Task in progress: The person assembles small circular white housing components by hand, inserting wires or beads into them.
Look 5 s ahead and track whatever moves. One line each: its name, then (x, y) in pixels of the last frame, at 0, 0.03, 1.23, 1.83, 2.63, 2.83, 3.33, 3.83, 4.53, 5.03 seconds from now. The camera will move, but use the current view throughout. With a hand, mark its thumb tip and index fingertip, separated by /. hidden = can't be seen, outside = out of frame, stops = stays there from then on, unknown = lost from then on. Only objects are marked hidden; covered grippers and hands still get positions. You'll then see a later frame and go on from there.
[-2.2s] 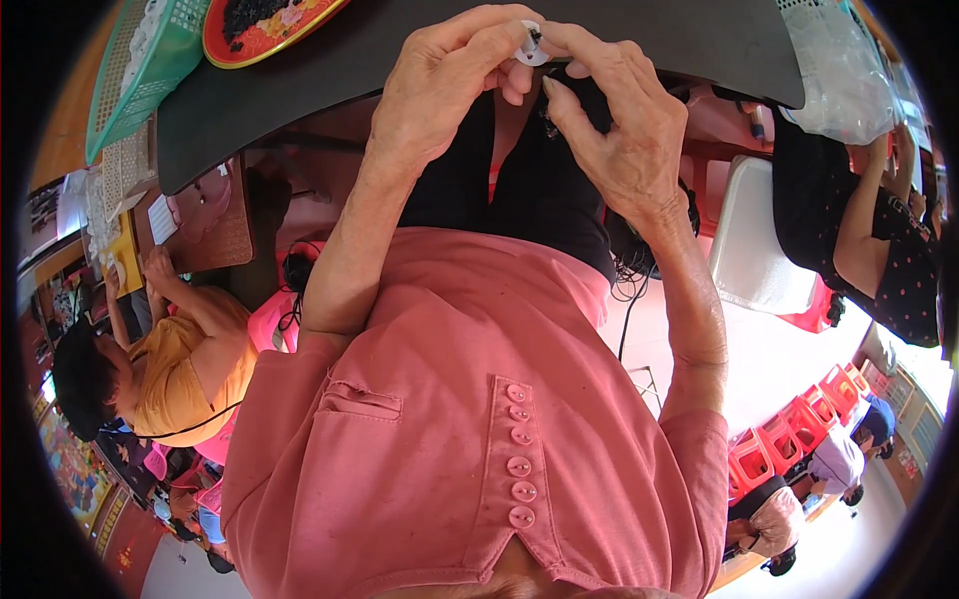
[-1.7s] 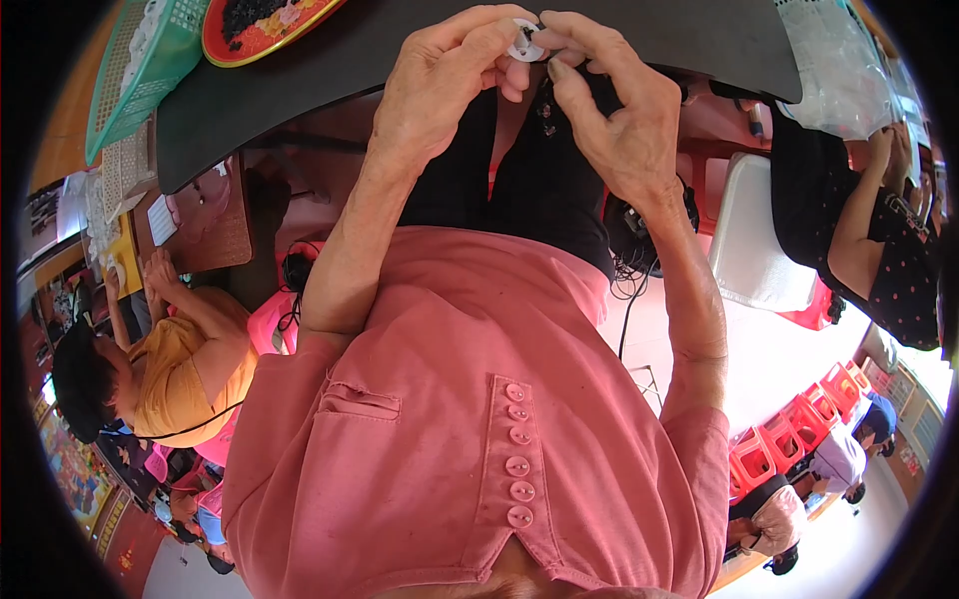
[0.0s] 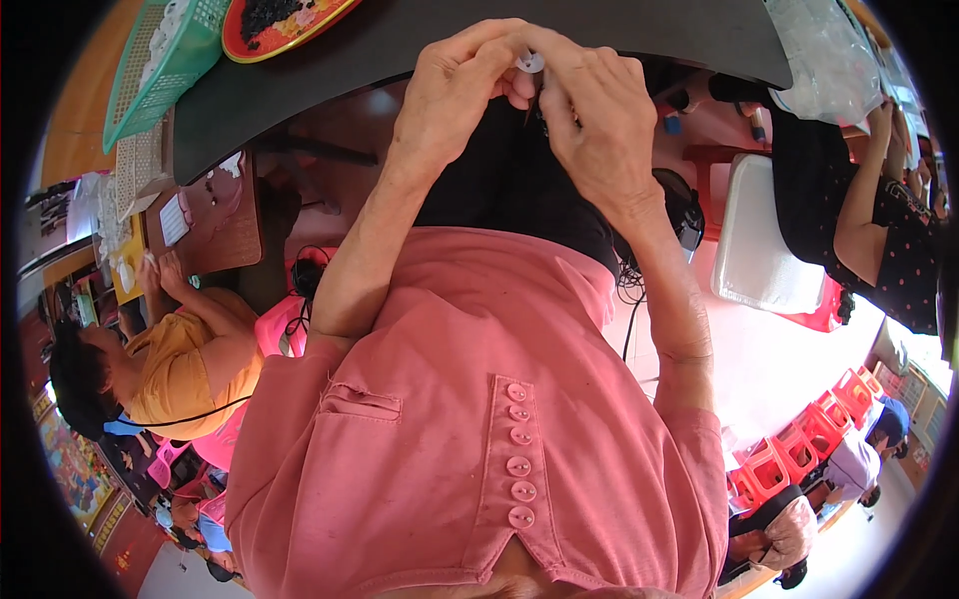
white round plastic housing: (529, 61) (528, 65) (393, 10) (162, 21) hidden hidden hidden hidden hidden hidden
left hand: (512, 43)/(539, 39) (510, 43)/(539, 39) outside (159, 16)/(151, 11) (476, 21)/outside (479, 18)/outside (487, 22)/outside outside outside outside
right hand: (562, 71)/(535, 38) (560, 72)/(533, 39) (499, 189)/(490, 176) (475, 201)/(470, 188) outside outside outside outside outside outside

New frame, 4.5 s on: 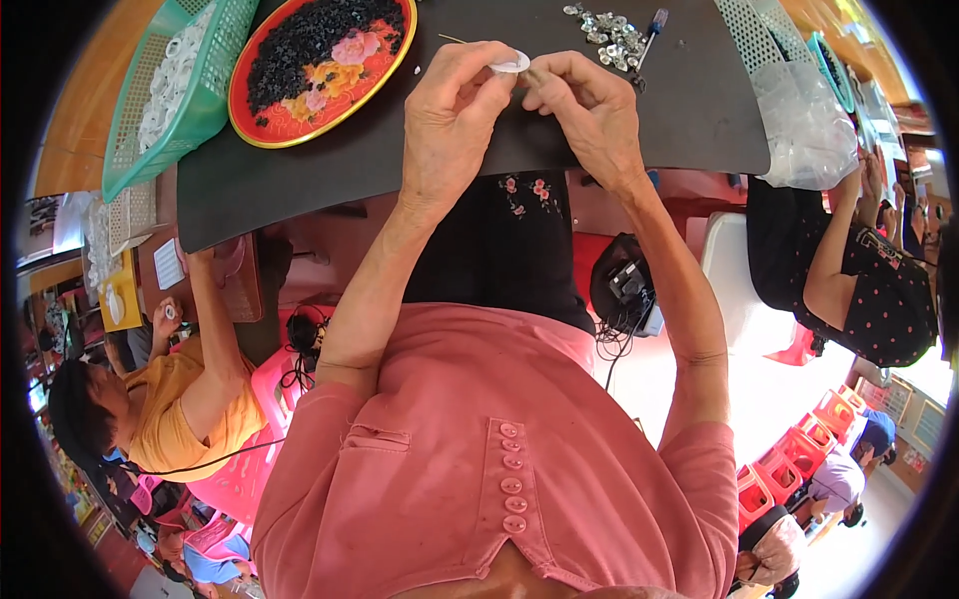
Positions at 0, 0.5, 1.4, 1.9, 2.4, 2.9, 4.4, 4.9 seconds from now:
white round plastic housing: (509, 63) (515, 79) (519, 102) (516, 98) (496, 97) (496, 107) (453, 108) (456, 101)
left hand: (509, 78)/(513, 55) (512, 97)/(514, 57) (502, 92)/(527, 86) (497, 99)/(516, 90) (477, 94)/(497, 83) (482, 105)/(500, 90) (422, 102)/(456, 88) (423, 96)/(461, 87)
right hand: (534, 77)/(528, 74) (536, 82)/(530, 63) (532, 92)/(529, 69) (527, 95)/(523, 85) (612, 14)/(607, 5) (580, 18)/(575, 14) (490, 68)/(486, 62) (499, 81)/(491, 75)

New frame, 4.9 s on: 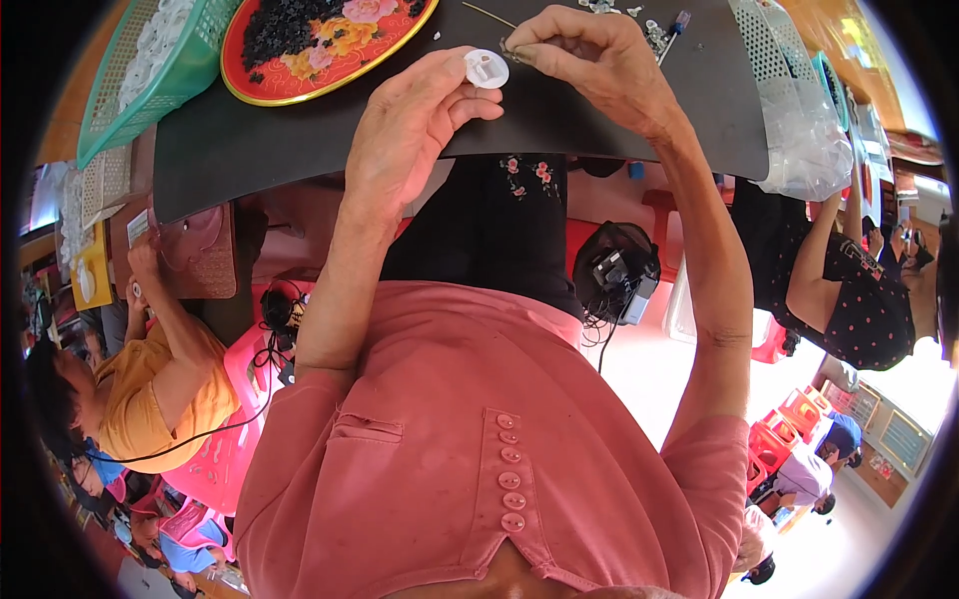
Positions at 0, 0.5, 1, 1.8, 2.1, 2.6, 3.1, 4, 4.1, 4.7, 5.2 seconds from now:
white round plastic housing: (485, 69) (497, 80) (497, 85) (502, 88) (498, 87) (502, 94) (501, 87) (501, 91) (501, 93) (510, 102) (524, 126)
small silver metal piece: (508, 55) (497, 83) (500, 86) (502, 90) hidden hidden hidden hidden hidden hidden hidden
left hand: (448, 59)/(486, 55) (471, 71)/(499, 65) (469, 71)/(504, 67) (471, 69)/(510, 72) (465, 67)/(505, 71) (465, 70)/(510, 84) (469, 68)/(513, 78) (465, 64)/(507, 76) (462, 64)/(502, 78) (475, 80)/(520, 86) (487, 99)/(539, 104)
right hand: (527, 55)/(517, 47) (515, 88)/(504, 80) (515, 94)/(516, 94) (526, 102)/(517, 86) (521, 105)/(507, 82) (520, 101)/(510, 77) (522, 109)/(515, 89) (513, 120)/(507, 72) (512, 126)/(499, 70) (569, 84)/(563, 37) (562, 80)/(564, 43)

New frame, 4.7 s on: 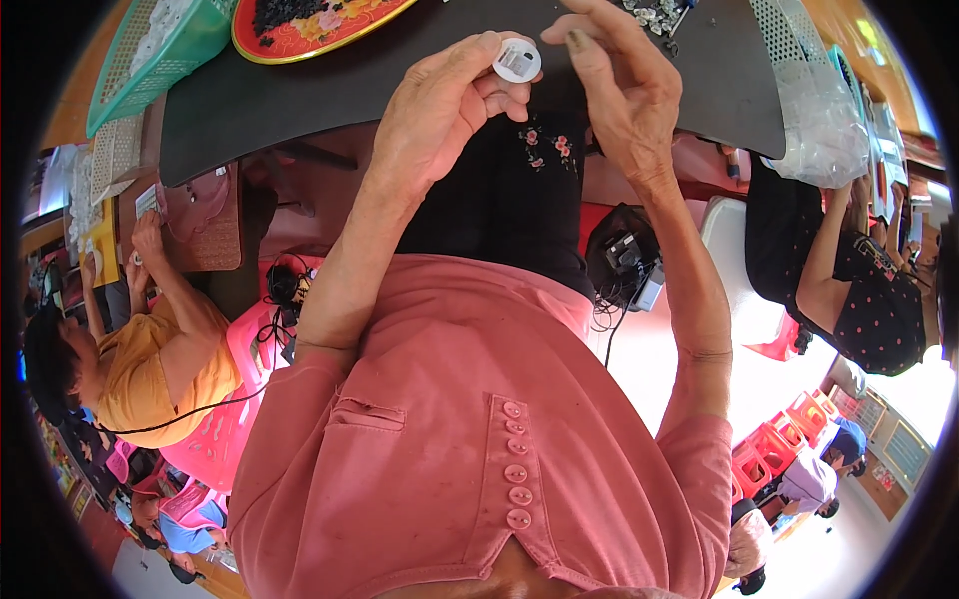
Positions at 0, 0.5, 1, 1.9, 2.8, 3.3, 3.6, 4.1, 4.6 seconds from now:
white round plastic housing: (517, 60) (531, 81) (554, 111) (535, 90) (447, 48) (443, 57) (455, 65) (443, 68) (451, 69)
small black plastic insert: hidden hidden hidden hidden hidden hidden hidden (358, 1) outside
left hand: (481, 37)/(528, 45) (492, 51)/(546, 60) (520, 85)/(568, 80) (515, 69)/(546, 65) (405, 40)/(454, 33) (412, 47)/(455, 45) (420, 58)/(471, 54) (414, 58)/(466, 54) (418, 62)/(471, 59)
right hand: (576, 40)/outside (571, 41)/(571, 6) (562, 37)/(566, 3) (547, 80)/(547, 52) outside outside outside outside outside

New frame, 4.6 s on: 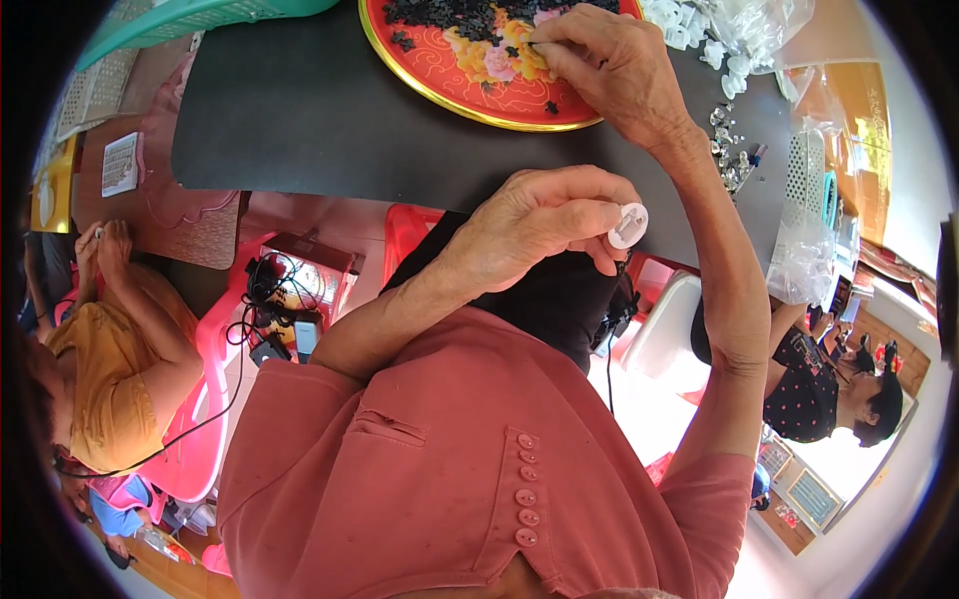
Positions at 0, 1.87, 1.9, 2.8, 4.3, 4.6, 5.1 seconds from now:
white round plastic housing: (628, 225) (661, 222) (661, 222) (670, 239) (677, 231) (676, 231) (676, 221)
small black plastic insert: (532, 43) (674, 221) (675, 221) (675, 230) hidden (678, 219) (680, 215)
left hand: (611, 209)/(637, 212) (653, 199)/(669, 206) (653, 198)/(668, 205) (663, 206)/(673, 234) (679, 198)/(685, 222) (673, 199)/(684, 220) (682, 226)/(684, 205)
right hand: (556, 49)/(550, 30) (685, 232)/(682, 222) (685, 232)/(683, 223) (685, 237)/(687, 232) (683, 246)/(695, 230) (685, 245)/(699, 221) (686, 234)/(687, 214)

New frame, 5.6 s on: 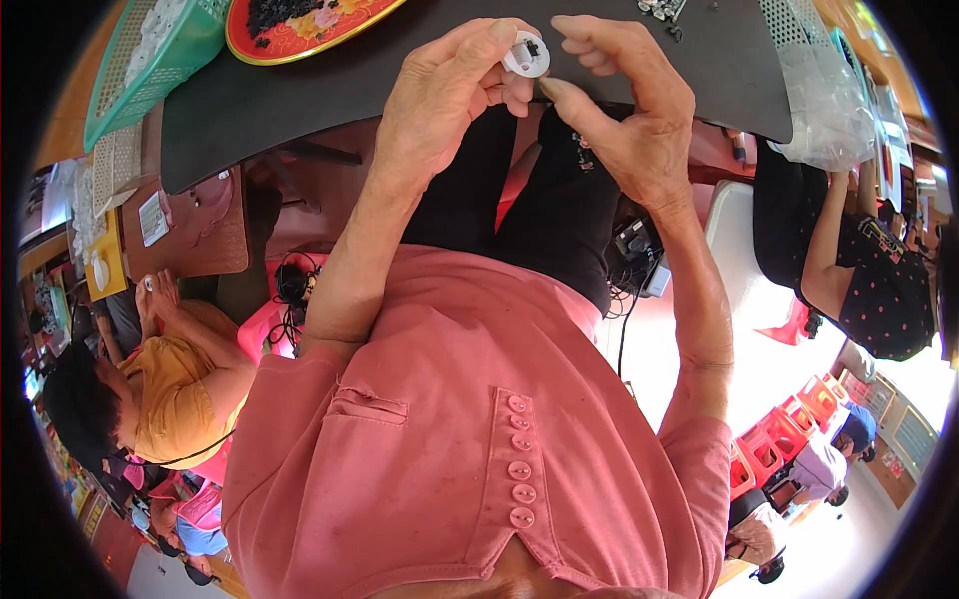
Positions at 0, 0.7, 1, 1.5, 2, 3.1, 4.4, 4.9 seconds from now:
white round plastic housing: (526, 54) (537, 83) (541, 85) (537, 67) (531, 59) (548, 87) (499, 93) (382, 63)
small black plastic insert: (532, 48) (542, 77) (546, 80) (542, 64) (540, 57) (553, 86) (500, 87) (383, 60)
left hand: (497, 23)/(535, 37) (523, 54)/(547, 73) (523, 52)/(551, 70) (519, 46)/(551, 56) (510, 37)/(552, 50) (530, 52)/(567, 70) (486, 65)/(514, 71) (347, 47)/(391, 43)
right hand: (562, 77)/(565, 31) (539, 101)/(532, 41) (552, 105)/(547, 48) (558, 95)/(557, 42) (551, 98)/(556, 62) (585, 104)/(569, 77) (535, 126)/(514, 78) (487, 146)/(478, 107)

